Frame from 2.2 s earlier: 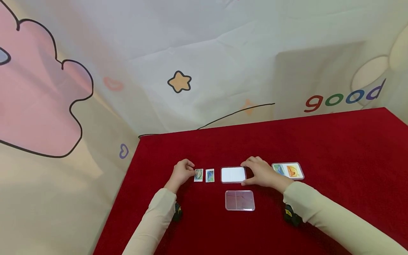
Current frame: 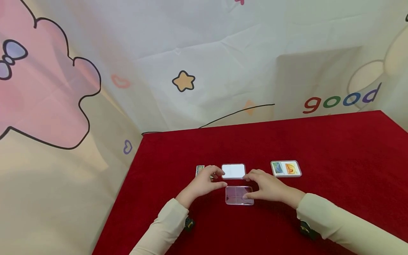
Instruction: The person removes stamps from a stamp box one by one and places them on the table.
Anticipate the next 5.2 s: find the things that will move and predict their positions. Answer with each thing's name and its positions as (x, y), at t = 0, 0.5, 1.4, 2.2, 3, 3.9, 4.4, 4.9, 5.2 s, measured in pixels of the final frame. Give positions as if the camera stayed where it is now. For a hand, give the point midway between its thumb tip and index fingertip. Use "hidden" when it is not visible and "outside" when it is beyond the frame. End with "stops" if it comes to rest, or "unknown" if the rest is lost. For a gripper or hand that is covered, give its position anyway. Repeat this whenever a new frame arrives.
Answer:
clear plastic box lid: (240, 196) (239, 195) (240, 195) (240, 196) (239, 193) (236, 180) (234, 175) (234, 174) (234, 172)
left hand: (226, 176) (233, 187) (234, 191) (233, 193) (231, 191) (230, 176) (228, 173) (228, 171) (229, 169)
right hand: (244, 185) (243, 190) (245, 192) (246, 193) (245, 190) (241, 177) (240, 172) (240, 172) (241, 169)

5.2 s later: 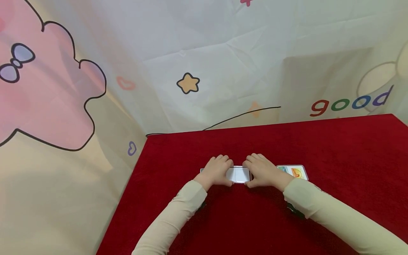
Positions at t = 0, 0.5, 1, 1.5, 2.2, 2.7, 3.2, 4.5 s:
clear plastic box lid: (238, 175) (238, 175) (238, 173) (239, 174) (240, 173) (239, 174) (238, 172) (239, 183)

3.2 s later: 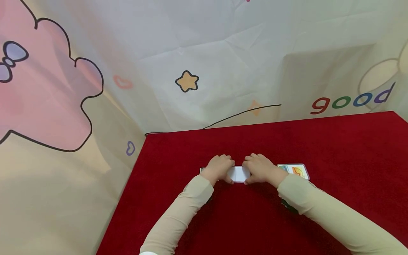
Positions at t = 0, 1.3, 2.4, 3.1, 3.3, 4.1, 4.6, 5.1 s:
clear plastic box lid: (239, 174) (240, 184) (245, 182) stops
left hand: (233, 173) (234, 170) (250, 164) (262, 166) (265, 166) (274, 169) (277, 170) (279, 172)
right hand: (244, 174) (247, 173) (264, 166) (276, 166) (279, 167) (289, 168) (292, 170) (292, 171)

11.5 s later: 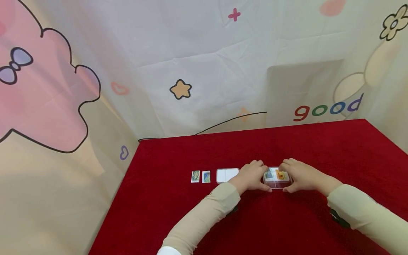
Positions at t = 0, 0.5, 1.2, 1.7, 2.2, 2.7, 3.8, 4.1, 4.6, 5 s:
clear plastic box lid: (277, 180) (279, 187) (280, 194) stops
left hand: (267, 178) (270, 183) (270, 192) (270, 194) (270, 193) (271, 192) (265, 173) stops
right hand: (278, 178) (280, 184) (281, 193) (282, 194) (282, 194) (282, 194) (282, 176) (282, 171) stops

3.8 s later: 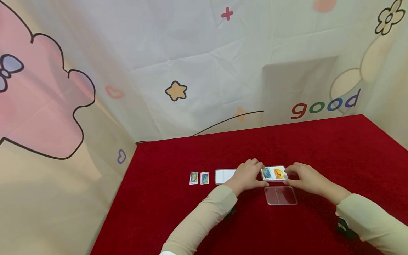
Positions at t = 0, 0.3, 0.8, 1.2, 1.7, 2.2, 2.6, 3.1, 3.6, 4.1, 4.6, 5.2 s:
right hand: (280, 175) (281, 170) (280, 169) (279, 169) (278, 170) (278, 170) (278, 170) (278, 170) (278, 169) (278, 168) (278, 166) (278, 164)

